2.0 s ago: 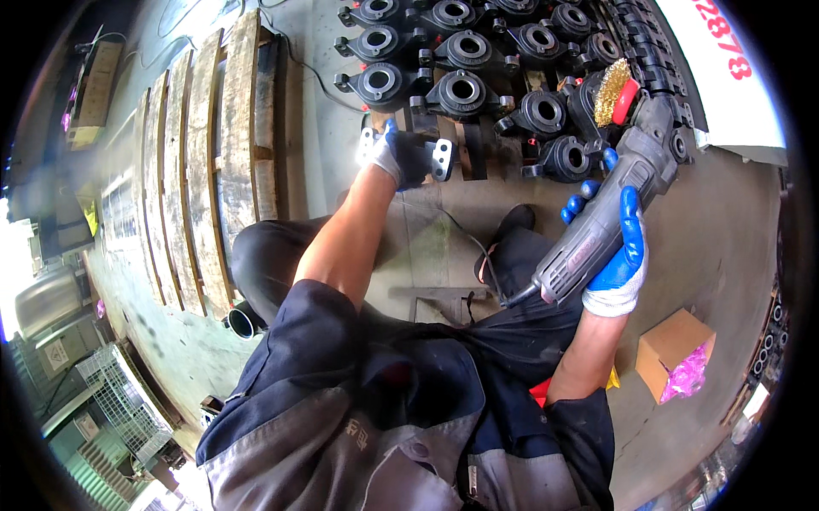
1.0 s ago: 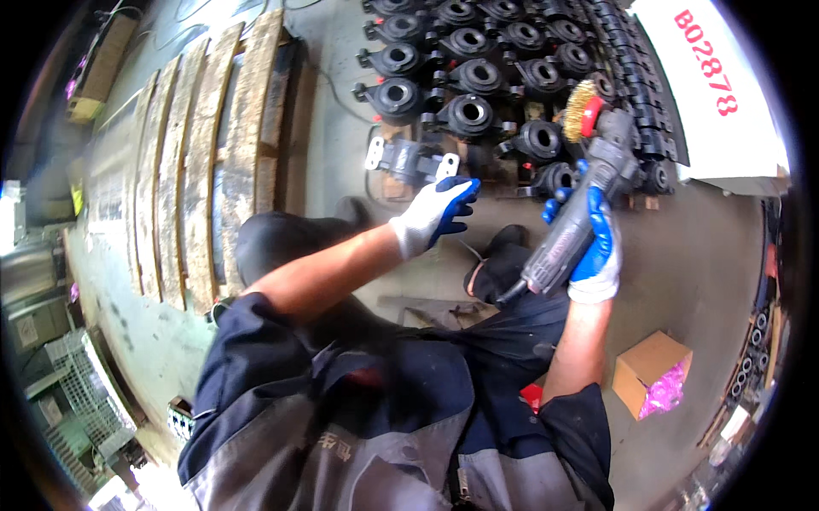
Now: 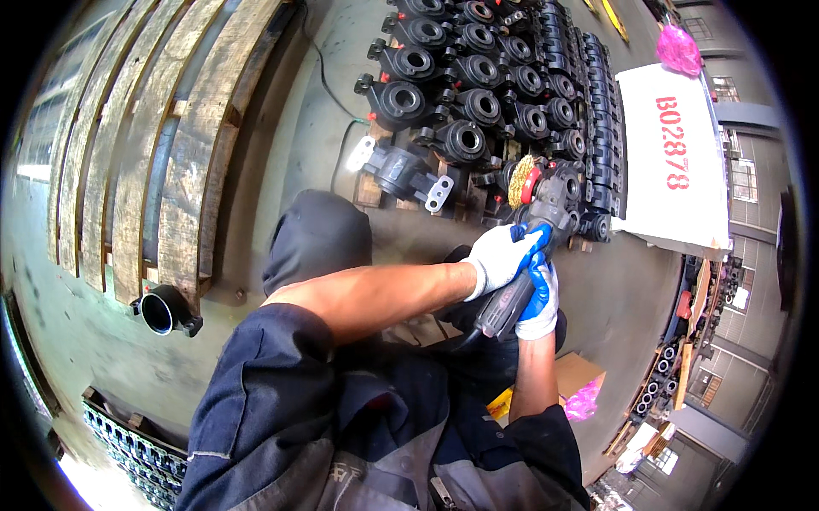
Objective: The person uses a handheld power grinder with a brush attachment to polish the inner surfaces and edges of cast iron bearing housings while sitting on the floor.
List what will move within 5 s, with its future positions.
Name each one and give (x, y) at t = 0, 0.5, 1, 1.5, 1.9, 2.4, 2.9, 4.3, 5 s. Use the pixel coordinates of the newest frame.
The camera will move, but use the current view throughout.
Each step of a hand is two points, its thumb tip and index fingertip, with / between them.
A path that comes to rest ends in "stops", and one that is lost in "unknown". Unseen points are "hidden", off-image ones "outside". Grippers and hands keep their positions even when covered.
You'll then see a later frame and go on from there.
grey angle grinder with wire cup brush: (532, 243) (526, 248) (527, 242) (517, 248) (493, 250) (485, 246) (484, 237) (481, 250) (479, 250)
left hand: (545, 232)/(539, 245) (539, 235)/(531, 247) (535, 230)/(534, 245) (534, 253)/(530, 249) (508, 253)/(500, 253) (491, 242)/(491, 255) (492, 229)/(490, 247) (494, 250)/(499, 256) (489, 254)/(495, 260)
right hand: (538, 260)/(529, 235) (534, 262)/(527, 241) (530, 265)/(526, 238) (510, 256)/(516, 229) (496, 242)/(490, 232) (482, 242)/(480, 231) (480, 232)/(480, 224) (481, 247)/(478, 239) (474, 251)/(475, 239)

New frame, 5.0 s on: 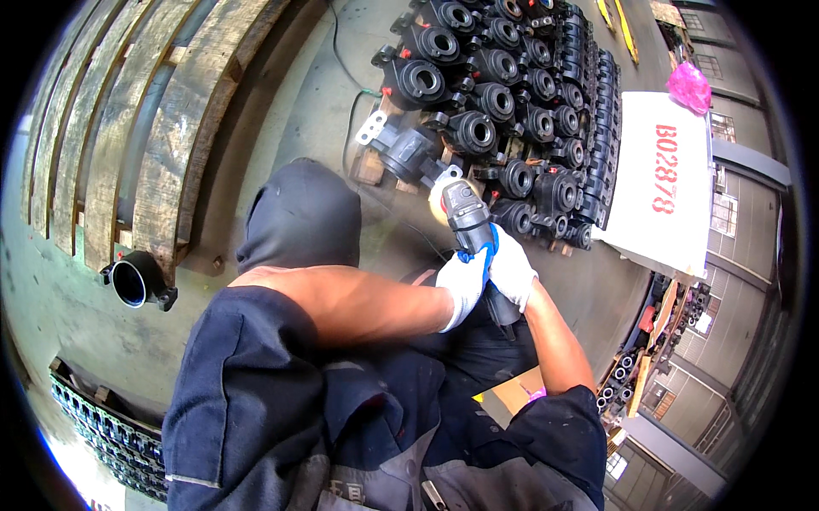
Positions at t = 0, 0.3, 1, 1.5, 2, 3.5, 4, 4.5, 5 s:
grey angle grinder with wire cup brush: (479, 244) (486, 226) (469, 242) (472, 246) (483, 227) (478, 238) (476, 221) (513, 206) (545, 209)
left hand: (489, 250)/(491, 255) (495, 226)/(494, 239) (481, 251)/(483, 256) (486, 255)/(487, 258) (491, 230)/(488, 242) (492, 248)/(489, 250) (489, 230)/(481, 231) (522, 227)/(515, 218) (534, 198)/(529, 196)
right hand: (475, 245)/(476, 233) (487, 223)/(487, 213) (470, 251)/(473, 230) (475, 252)/(474, 238) (483, 225)/(484, 213) (479, 241)/(477, 229) (480, 217)/(474, 206) (507, 211)/(509, 191) (543, 211)/(540, 193)

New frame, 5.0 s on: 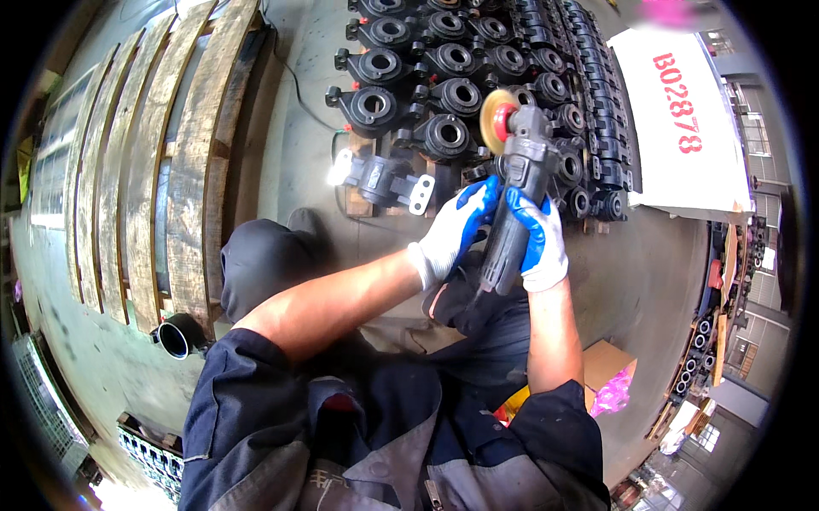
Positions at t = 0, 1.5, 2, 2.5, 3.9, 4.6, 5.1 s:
grey angle grinder with wire cup brush: (518, 194) (598, 222) (598, 222) (588, 219) (578, 217) (523, 211) (527, 195)
black cast iron bearing housing: (383, 180) (379, 186) (384, 186) (383, 180) (411, 179) (384, 173) (384, 173)
left hand: (494, 187)/(501, 185) (380, 163)/(397, 159) (357, 201)/(400, 173) (357, 196)/(397, 156) (447, 216)/(452, 168) (522, 196)/(521, 205) (511, 177)/(526, 184)
right hand: (513, 197)/(510, 178) (604, 225)/(589, 198) (606, 223)/(593, 199) (599, 219)/(585, 197) (583, 221)/(569, 197) (519, 224)/(518, 194) (514, 217)/(518, 183)

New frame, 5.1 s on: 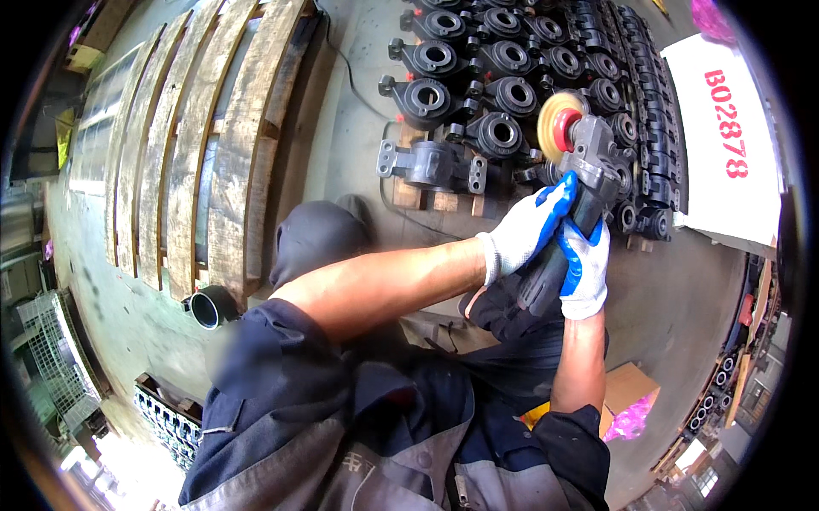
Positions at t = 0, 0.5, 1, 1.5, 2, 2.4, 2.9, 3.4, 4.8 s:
grey angle grinder with wire cup brush: (578, 204) (566, 233) (529, 250) (517, 249) (520, 243) (521, 224) (512, 203) (514, 203) (588, 224)
left hand: (565, 184)/(579, 193) (403, 129)/(379, 126) (389, 153)/(392, 160) (388, 152)/(392, 159) (388, 154)/(392, 159) (389, 154)/(392, 160) (391, 154)/(393, 160) (390, 154)/(395, 161) (374, 115)/(390, 128)
right hand: (563, 225)/(571, 191) (555, 237)/(560, 222) (513, 256)/(522, 238) (502, 251)/(508, 235) (502, 244)/(513, 229) (503, 228)/(522, 214) (497, 210)/(519, 191) (499, 209)/(523, 191) (574, 229)/(580, 211)

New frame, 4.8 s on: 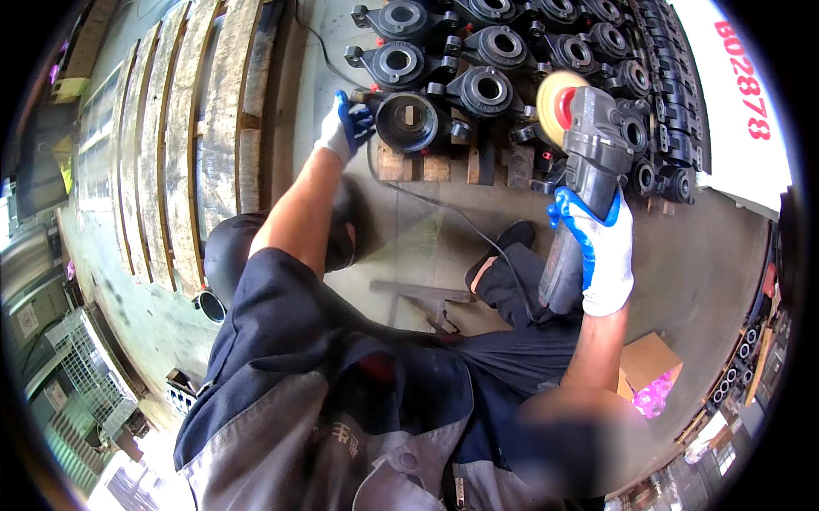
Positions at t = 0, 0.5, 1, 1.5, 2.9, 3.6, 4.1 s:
grey angle grinder with wire cup brush: (586, 192) (594, 195) (594, 195) (592, 193) (459, 178) (427, 155) (424, 154)
black cast iron bearing housing: (408, 123) (408, 123) (408, 123) (416, 126) (416, 139) stops
left hand: (341, 92)/(363, 101) (368, 122)/(345, 102) (380, 122)/(367, 102) (406, 123)/(402, 107) (463, 174)/(472, 179) (411, 144)/(438, 161) (409, 142)/(433, 161)
right hand: (568, 199)/(576, 174) (579, 202)/(581, 179) (581, 202)/(584, 179) (581, 203)/(582, 178) (465, 170)/(456, 166) (420, 146)/(423, 146) (424, 140)/(422, 146)

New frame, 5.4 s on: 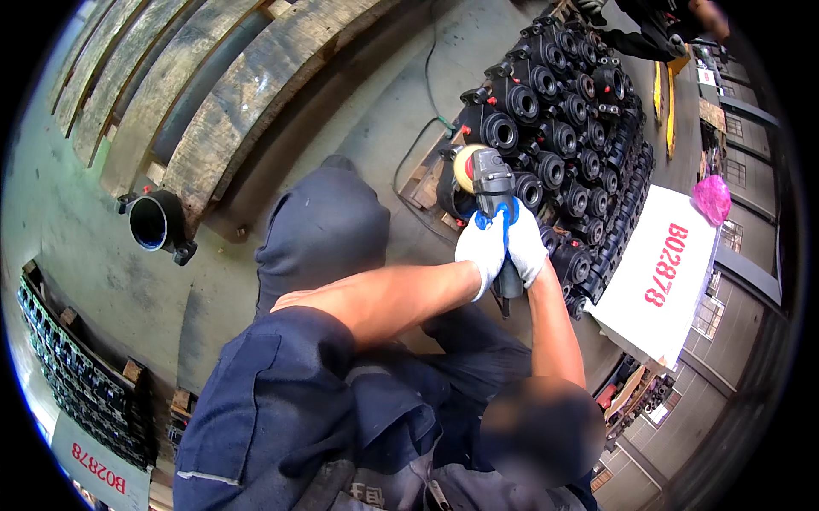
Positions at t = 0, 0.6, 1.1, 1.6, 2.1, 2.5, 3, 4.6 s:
grey angle grinder with wire cup brush: (496, 213) (490, 244) (472, 257) (484, 238) (504, 259) (494, 232) (493, 258) (480, 265)
left hand: (502, 206)/(500, 220) (501, 246)/(490, 250) (479, 263)/(471, 271) (494, 239)/(493, 249) (512, 271)/(502, 270) (502, 245)/(494, 248) (506, 269)/(488, 269) (488, 279)/(471, 272)
right hand: (499, 206)/(492, 202) (499, 240)/(491, 233) (475, 263)/(484, 244) (482, 240)/(489, 222) (501, 256)/(502, 244) (497, 228)/(490, 220) (504, 255)/(490, 251) (479, 264)/(473, 258)

